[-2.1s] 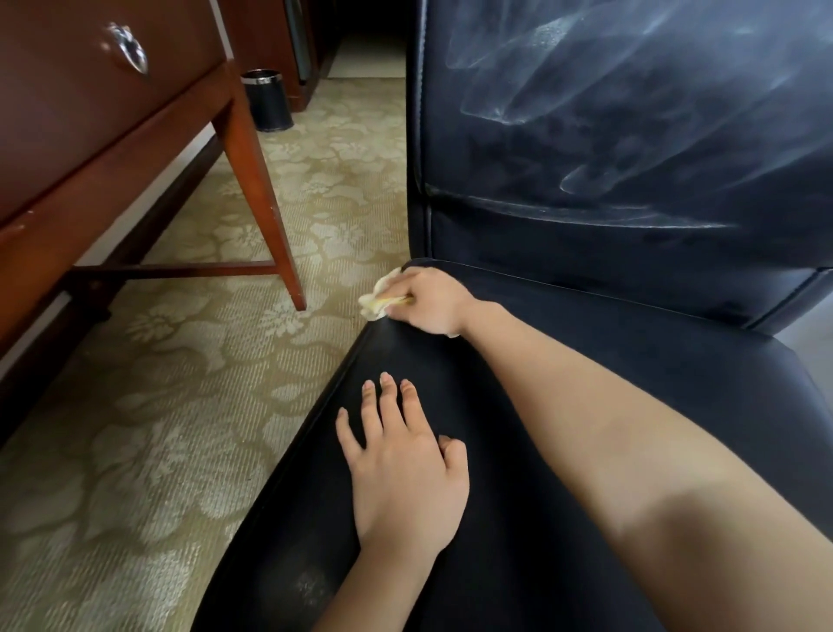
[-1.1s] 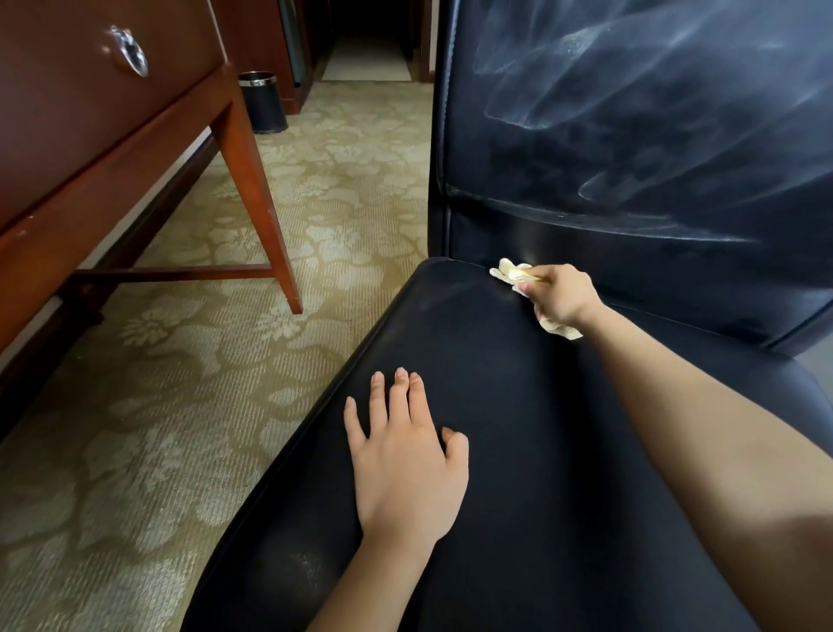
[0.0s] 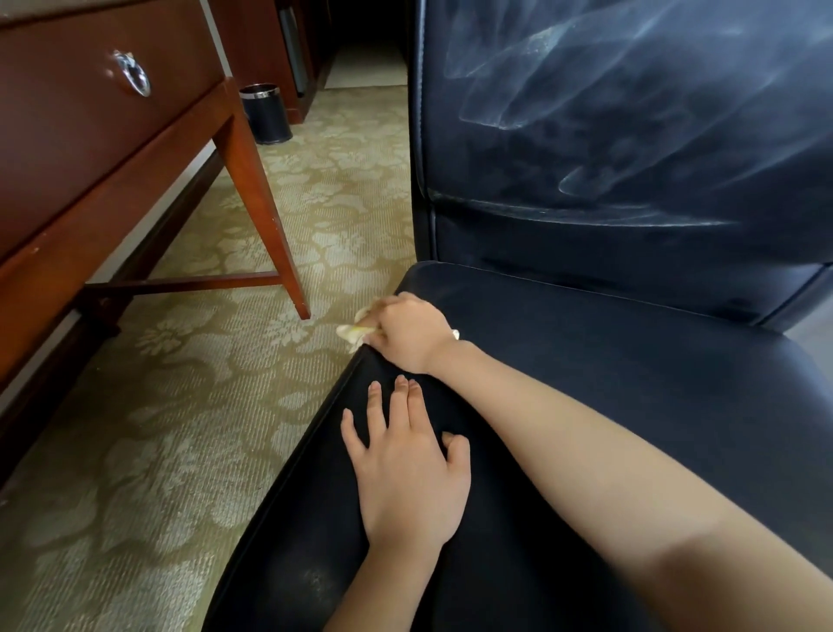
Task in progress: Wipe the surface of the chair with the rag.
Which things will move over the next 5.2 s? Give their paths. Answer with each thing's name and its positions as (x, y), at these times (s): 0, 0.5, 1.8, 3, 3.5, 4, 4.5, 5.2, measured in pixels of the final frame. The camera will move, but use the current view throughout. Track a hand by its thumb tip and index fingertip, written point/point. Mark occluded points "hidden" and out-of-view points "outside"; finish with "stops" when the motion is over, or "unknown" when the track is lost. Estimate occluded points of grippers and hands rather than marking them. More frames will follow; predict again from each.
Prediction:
pale yellow rag: (357, 334) (510, 323) (394, 300) outside (820, 586) (541, 460) outside (812, 576)
black leather swivel chair: (592, 306) (600, 298) (578, 315) (539, 386) (526, 449) (446, 435) (426, 438) (413, 499)
left hand: (438, 435)/(405, 398) (439, 435)/(406, 400) (440, 434)/(410, 398) (500, 534)/(451, 455) outside/(553, 599) (386, 596)/(390, 521) (453, 592)/(431, 507) outside/(514, 611)
right hand: (368, 330)/(362, 320) (521, 338)/(497, 319) (404, 309)/(395, 294) outside outside/(819, 568) (540, 480)/(538, 446) outside/(485, 630) (830, 607)/(828, 571)

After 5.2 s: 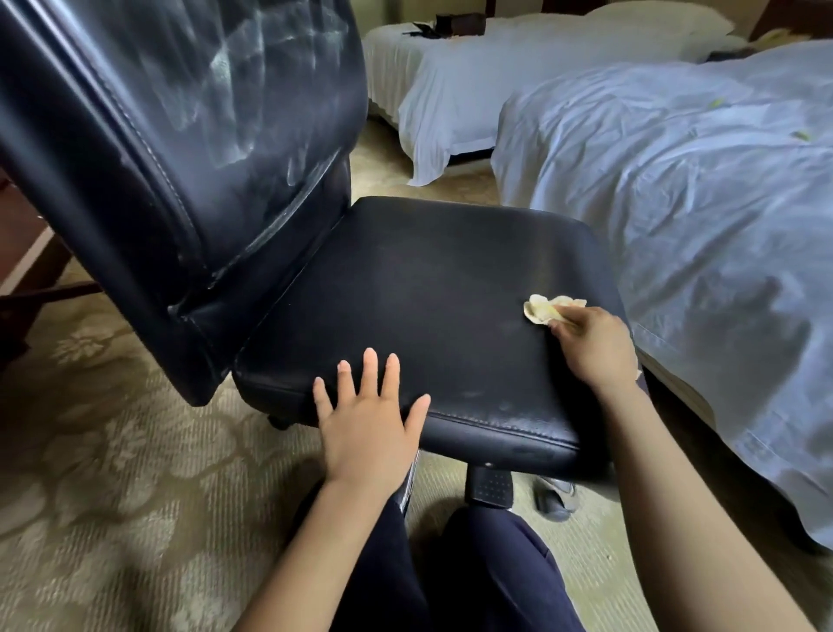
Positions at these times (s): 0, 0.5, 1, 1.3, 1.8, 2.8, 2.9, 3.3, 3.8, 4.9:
pale yellow rag: (549, 310) (438, 344) (608, 358) (618, 336) (415, 352) outside outside (119, 162) (209, 344) outside
black leather swivel chair: (319, 280) (312, 290) (315, 289) (319, 290) (317, 288) (243, 206) (229, 201) (239, 107) (234, 217) outside
left hand: (419, 388)/(390, 344) (373, 367)/(320, 335) (373, 372)/(316, 341) (377, 372)/(320, 342) (348, 369)/(327, 348) outside outside outside outside unknown
right hand: (554, 318)/(558, 308) (442, 353)/(442, 344) (617, 370)/(622, 360) (619, 342)/(629, 336) (415, 358)/(416, 345) outside outside (175, 193)/(123, 160) (247, 356)/(206, 344) outside

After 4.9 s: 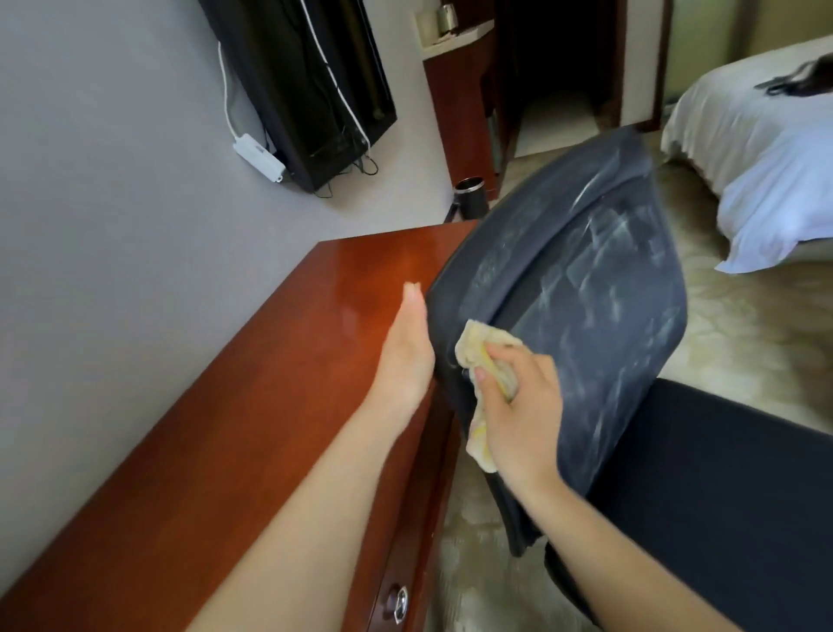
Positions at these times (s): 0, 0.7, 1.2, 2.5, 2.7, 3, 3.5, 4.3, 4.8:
pale yellow rag: (483, 360) (479, 314) (517, 230) (534, 242) (576, 221) (519, 253) (527, 253) (552, 201) (482, 263)
black leather swivel chair: (605, 384) (606, 337) (651, 276) (631, 278) (580, 339) (620, 294) (625, 283) (584, 333) (580, 291)
left hand: (419, 282)/(441, 286) (436, 296)/(444, 273) (432, 254)/(456, 269) (467, 201)/(473, 231) (468, 201)/(476, 235) (468, 198)/(478, 236) (471, 200)/(477, 235) (457, 235)/(479, 256) (467, 241)/(460, 245)
right hand: (481, 371)/(486, 348) (485, 306)/(491, 287) (521, 243)/(521, 221) (537, 255)/(553, 224) (580, 236)/(588, 205) (502, 272)/(503, 240) (523, 284)/(514, 251) (545, 222)/(536, 191) (475, 296)/(463, 272)

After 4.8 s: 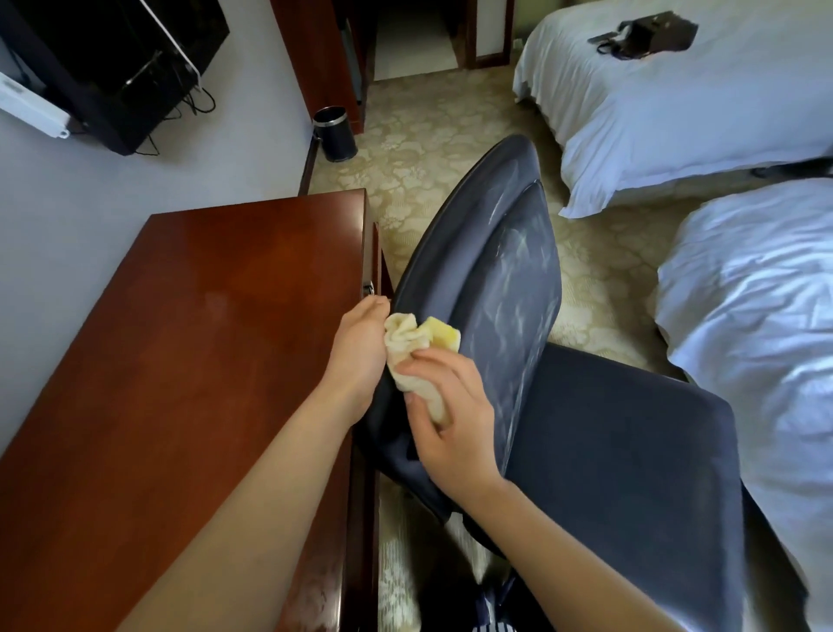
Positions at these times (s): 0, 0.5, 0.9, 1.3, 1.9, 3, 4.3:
pale yellow rag: (416, 349) (474, 232) (522, 160) (500, 195) (512, 201) (459, 330) (456, 372)
black leather swivel chair: (514, 371) (515, 387) (540, 337) (527, 349) (537, 347) (540, 337) (538, 369)
left hand: (388, 305)/(387, 324) (398, 261)/(419, 289) (444, 190)/(448, 190) (443, 190)/(459, 193) (447, 186)/(455, 188) (434, 205)/(445, 193) (445, 288)/(430, 240)
right hand: (413, 387)/(398, 364) (480, 244)/(472, 219) (527, 174)/(525, 149) (495, 226)/(489, 203) (519, 209)/(514, 187) (455, 362)/(447, 342) (454, 400)/(444, 378)

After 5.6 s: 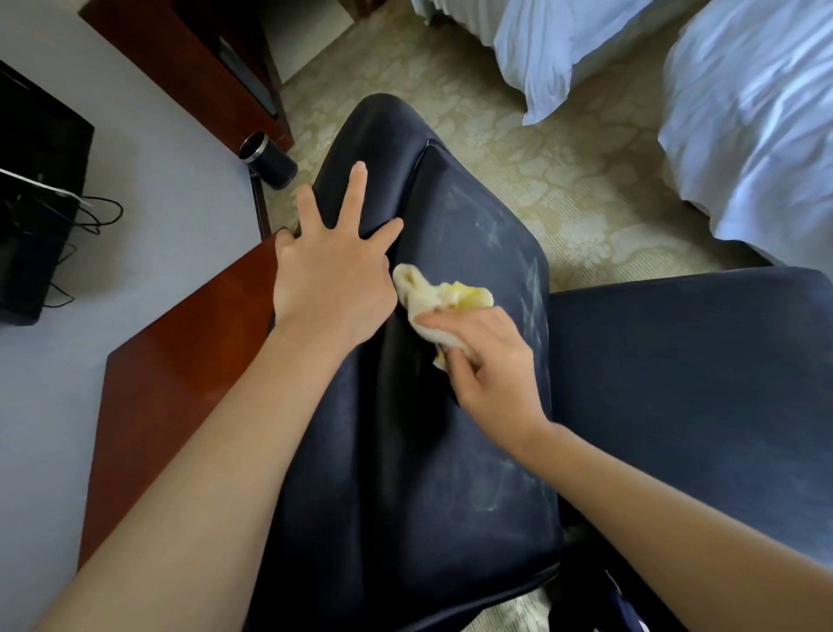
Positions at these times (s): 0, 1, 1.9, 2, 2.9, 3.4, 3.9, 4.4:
pale yellow rag: (440, 308) (470, 174) (512, 317) (547, 269) (468, 277) (512, 199) (482, 281) (465, 392)
black leather swivel chair: (501, 476) (498, 380) (507, 396) (509, 366) (496, 389) (500, 346) (509, 376) (513, 342)
right hand: (456, 339)/(426, 313) (484, 191)/(482, 162) (541, 327)/(522, 301) (570, 300)/(557, 271) (464, 301)/(469, 289) (512, 210)/(514, 211) (474, 313)/(487, 310) (466, 415)/(475, 404)

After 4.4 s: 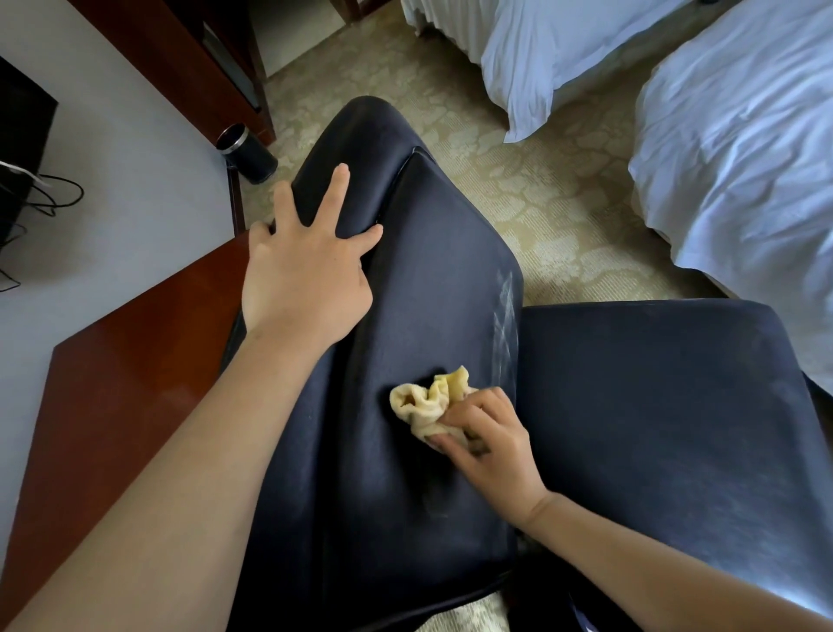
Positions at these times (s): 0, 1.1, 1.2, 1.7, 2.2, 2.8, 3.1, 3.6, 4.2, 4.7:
pale yellow rag: (432, 405) (471, 176) (491, 207) (465, 324) (409, 576) (456, 484) (382, 483) (505, 532) (408, 452) (512, 459)
black leather swivel chair: (482, 358) (462, 362) (462, 368) (456, 425) (464, 547) (459, 501) (464, 523) (461, 533) (471, 491) (496, 440)
left hand: (358, 258)/(379, 212) (355, 253)/(378, 208) (351, 253)/(374, 209) (377, 296)/(400, 251) (334, 599)/(356, 500) (313, 587)/(341, 558) (312, 570)/(332, 549) (304, 564)/(326, 540) (301, 535)/(320, 505) (458, 511)/(455, 453)
right hand: (432, 429)/(442, 418) (474, 195)/(474, 198) (491, 224)/(492, 228) (459, 350)/(463, 348) (402, 596)/(414, 611) (453, 500)/(455, 507) (381, 525)/(395, 528) (504, 543)/(504, 546) (405, 476)/(412, 476) (511, 483)/(514, 487)

